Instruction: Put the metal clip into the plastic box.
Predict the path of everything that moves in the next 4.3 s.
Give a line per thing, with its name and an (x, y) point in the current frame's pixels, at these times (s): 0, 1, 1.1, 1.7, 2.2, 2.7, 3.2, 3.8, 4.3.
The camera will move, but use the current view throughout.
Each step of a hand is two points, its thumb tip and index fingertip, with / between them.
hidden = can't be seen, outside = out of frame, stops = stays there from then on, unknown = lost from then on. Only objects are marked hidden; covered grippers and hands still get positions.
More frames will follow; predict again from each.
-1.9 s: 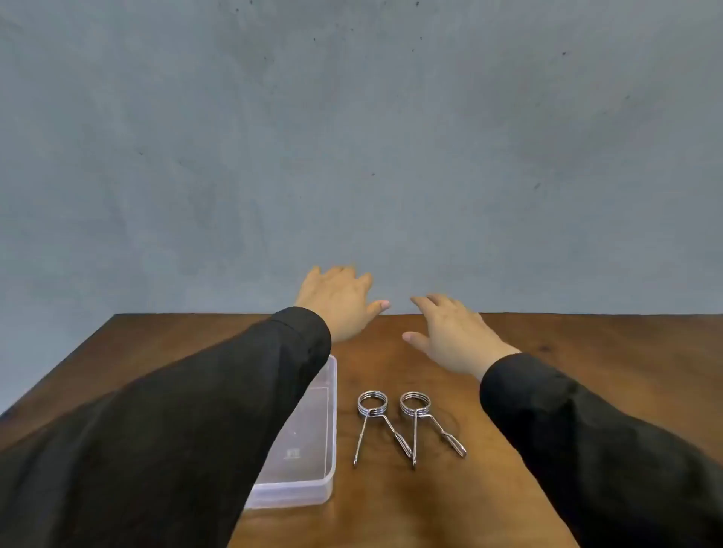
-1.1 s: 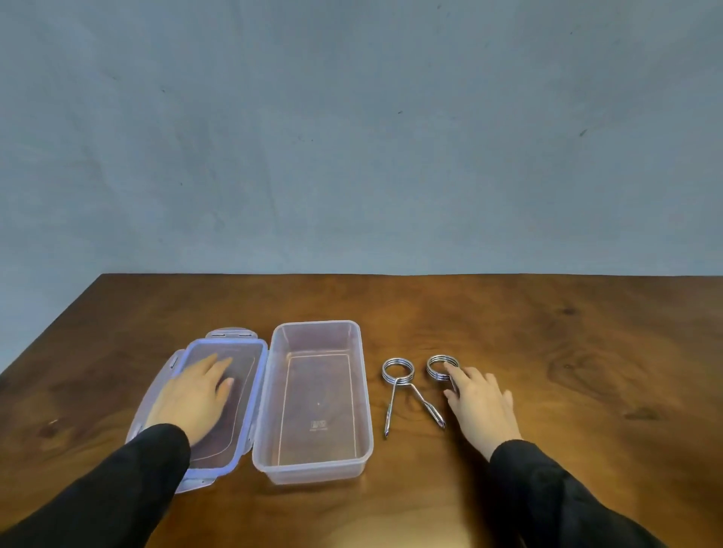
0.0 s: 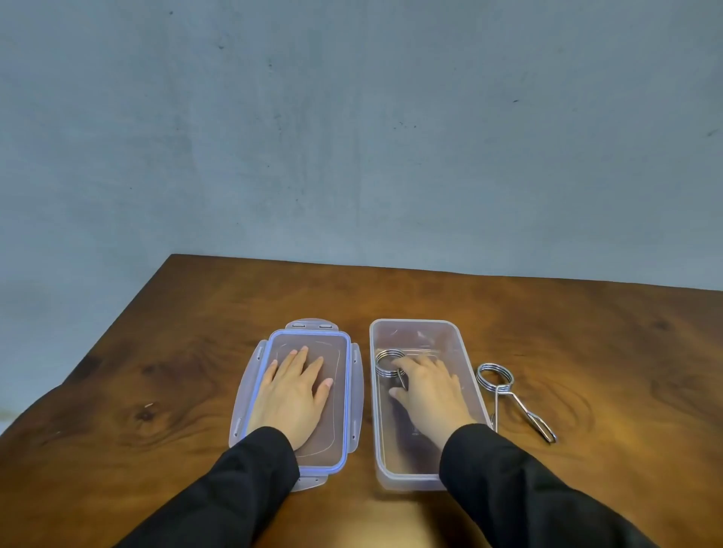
metal spring clip: (506, 394) (506, 389) (506, 389) (411, 345) (397, 359) (397, 360) (403, 361) (402, 358) (395, 354)
right hand: (391, 386)/(391, 358) (498, 408)/(508, 372) (497, 407)/(506, 373) (415, 358)/(399, 328) (399, 375)/(393, 345) (396, 379)/(393, 344) (402, 369)/(408, 333) (393, 383)/(406, 327) (385, 368)/(397, 331)

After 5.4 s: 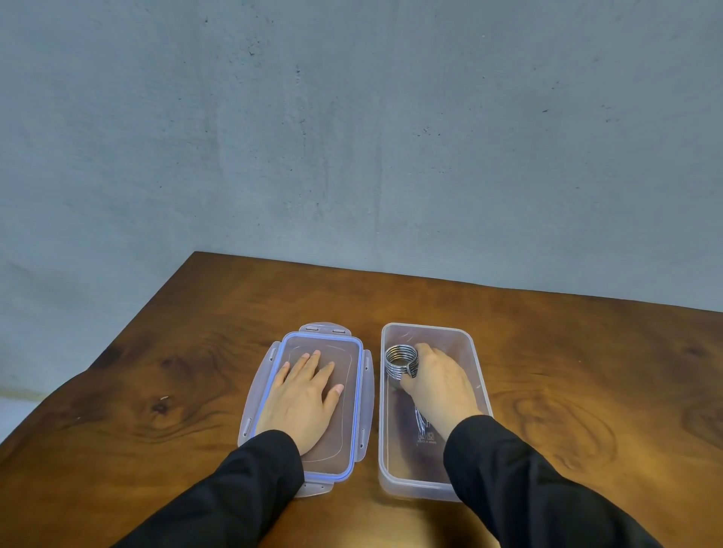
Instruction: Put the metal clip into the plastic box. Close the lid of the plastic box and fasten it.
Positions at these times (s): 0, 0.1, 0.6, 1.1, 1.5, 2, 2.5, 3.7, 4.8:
clear plastic lid with blue rim: (310, 406) (310, 406) (310, 406) (310, 406) (310, 406) (310, 406) (299, 398) (455, 362) (440, 403)
left hand: (340, 380)/(331, 354) (340, 380)/(331, 354) (340, 380)/(331, 354) (339, 380)/(331, 354) (340, 380)/(331, 354) (340, 381)/(333, 375) (374, 377)/(357, 372) (388, 300)/(384, 330) (377, 359)/(374, 384)
right hand: (398, 373)/(412, 345) (400, 374)/(412, 350) (399, 366)/(413, 346) (395, 366)/(412, 343) (392, 366)/(412, 344) (480, 362)/(488, 346) (483, 396)/(470, 385) (522, 353)/(516, 393) (494, 383)/(496, 416)

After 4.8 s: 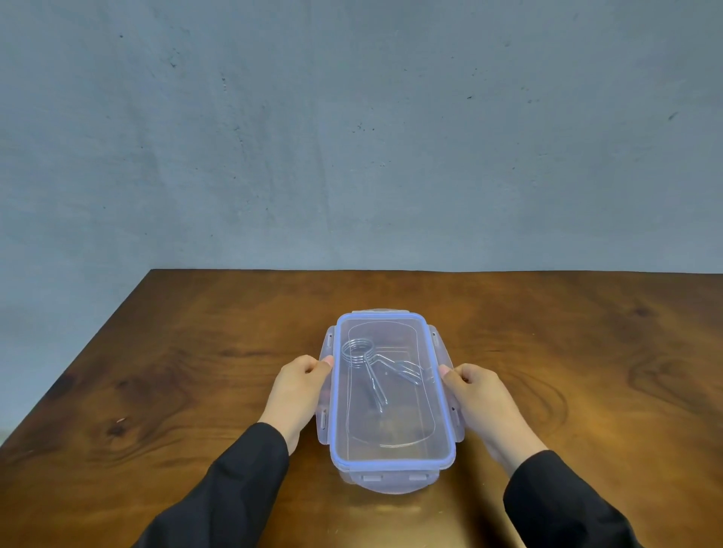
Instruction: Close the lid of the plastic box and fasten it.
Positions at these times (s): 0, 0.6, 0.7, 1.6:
left hand: (327, 354)/(327, 380) (347, 381)/(328, 348) (345, 381)/(331, 352) (404, 487)/(393, 397)
right hand: (441, 364)/(445, 395) (430, 381)/(423, 360) (435, 380)/(420, 362) (371, 330)/(377, 309)

